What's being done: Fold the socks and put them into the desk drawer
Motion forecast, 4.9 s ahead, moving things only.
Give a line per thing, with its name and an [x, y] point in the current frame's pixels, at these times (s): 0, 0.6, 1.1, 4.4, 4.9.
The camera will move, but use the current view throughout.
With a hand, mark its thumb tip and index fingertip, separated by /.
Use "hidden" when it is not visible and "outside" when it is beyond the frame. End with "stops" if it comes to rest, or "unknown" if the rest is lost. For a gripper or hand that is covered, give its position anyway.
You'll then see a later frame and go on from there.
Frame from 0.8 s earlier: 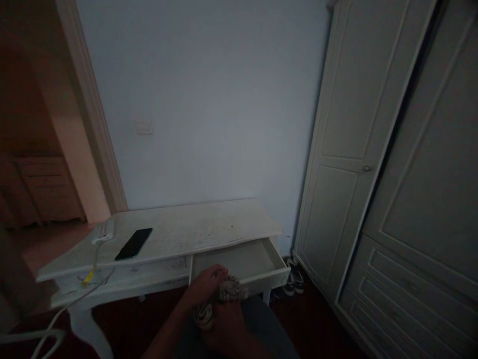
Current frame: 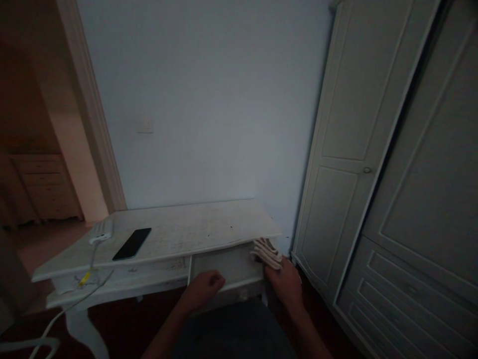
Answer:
folded gray patterned socks: [269, 255] [266, 271] stops
right hand: [268, 266]/[269, 258] [275, 290]/[269, 273] [266, 289]/[260, 270] [262, 283]/[263, 273] [261, 284]/[262, 272]

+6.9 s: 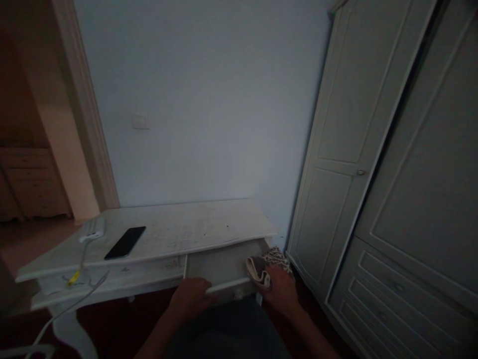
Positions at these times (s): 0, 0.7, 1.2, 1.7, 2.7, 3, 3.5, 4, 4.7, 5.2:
folded gray patterned socks: [265, 267] [263, 270] [222, 278] [277, 266] [254, 291] [254, 291] [255, 292] [254, 291] [250, 263] [227, 273]
right hand: [260, 284]/[261, 277] [255, 285]/[258, 278] [215, 300]/[218, 290] [271, 278]/[274, 277] [239, 308]/[239, 300] [241, 310]/[241, 302] [240, 309]/[240, 302] [241, 311]/[239, 301] [242, 281]/[244, 274] [218, 296]/[221, 287]

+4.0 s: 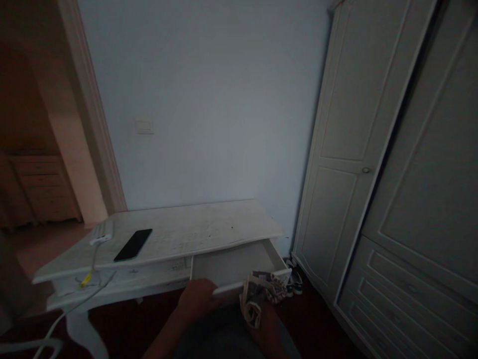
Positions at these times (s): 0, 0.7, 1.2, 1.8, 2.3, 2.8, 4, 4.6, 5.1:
folded gray patterned socks: [260, 293] [255, 265] [232, 274] [270, 269] [228, 278] [264, 270] [239, 275] [242, 275] [244, 275]
right hand: [247, 313]/[245, 303] [248, 283]/[249, 275] [225, 297]/[227, 289] [264, 284]/[266, 279] [220, 305]/[223, 295] [257, 283]/[258, 278] [232, 293]/[233, 289] [232, 293]/[234, 285] [236, 293]/[238, 284]

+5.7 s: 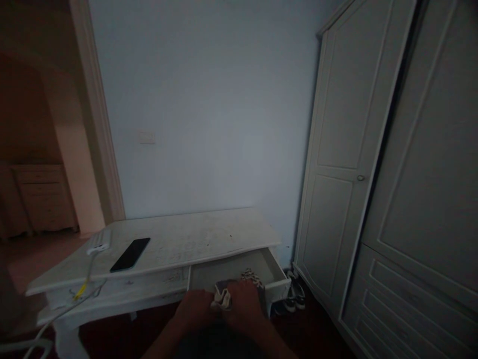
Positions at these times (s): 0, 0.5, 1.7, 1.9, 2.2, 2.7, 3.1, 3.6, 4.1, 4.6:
folded gray patterned socks: [236, 286] [250, 282] [270, 277] [235, 287] [228, 288] [225, 302] [212, 306] [224, 291] [249, 287] [275, 282]
left hand: [216, 311]/[213, 310] [217, 315]/[217, 297] [217, 315]/[214, 302] [213, 310]/[218, 285] [204, 297]/[212, 273] [221, 309]/[224, 293] [208, 326]/[215, 297] [193, 328]/[197, 295] [225, 313]/[221, 295] [221, 312]/[218, 302]
right hand: [225, 306]/[227, 300] [244, 299]/[246, 294] [260, 292]/[260, 285] [221, 308]/[223, 298] [199, 320]/[203, 305] [218, 310]/[220, 296] [209, 327]/[215, 304] [192, 315]/[189, 293] unknown

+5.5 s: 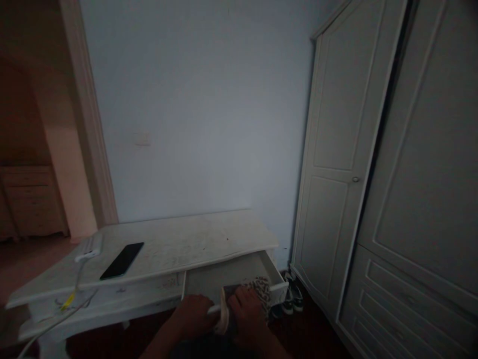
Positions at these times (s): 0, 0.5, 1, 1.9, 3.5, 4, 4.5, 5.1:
folded gray patterned socks: [243, 300] [262, 287] [254, 287] [253, 287] [230, 299] [251, 289] [271, 286] [256, 303]
right hand: [232, 330]/[230, 302] [246, 291]/[250, 279] [239, 297]/[240, 278] [239, 300]/[240, 278] [214, 322]/[215, 286] [237, 297]/[239, 275] [256, 294]/[257, 273] [240, 323]/[242, 305]

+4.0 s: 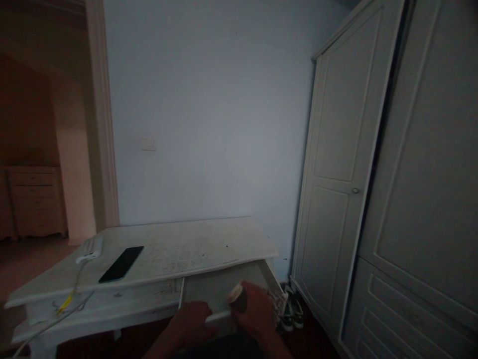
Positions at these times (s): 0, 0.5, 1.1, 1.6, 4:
folded gray patterned socks: [251, 300] [271, 298] [255, 315] [244, 329] [203, 319]
left hand: [215, 330]/[211, 319] [212, 333]/[211, 322] [212, 331]/[208, 321] [206, 334]/[205, 321] [193, 276]/[203, 281]
right hand: [236, 308]/[239, 285] [256, 305]/[257, 283] [239, 336]/[241, 317] [234, 346]/[240, 322] [181, 354]/[188, 309]

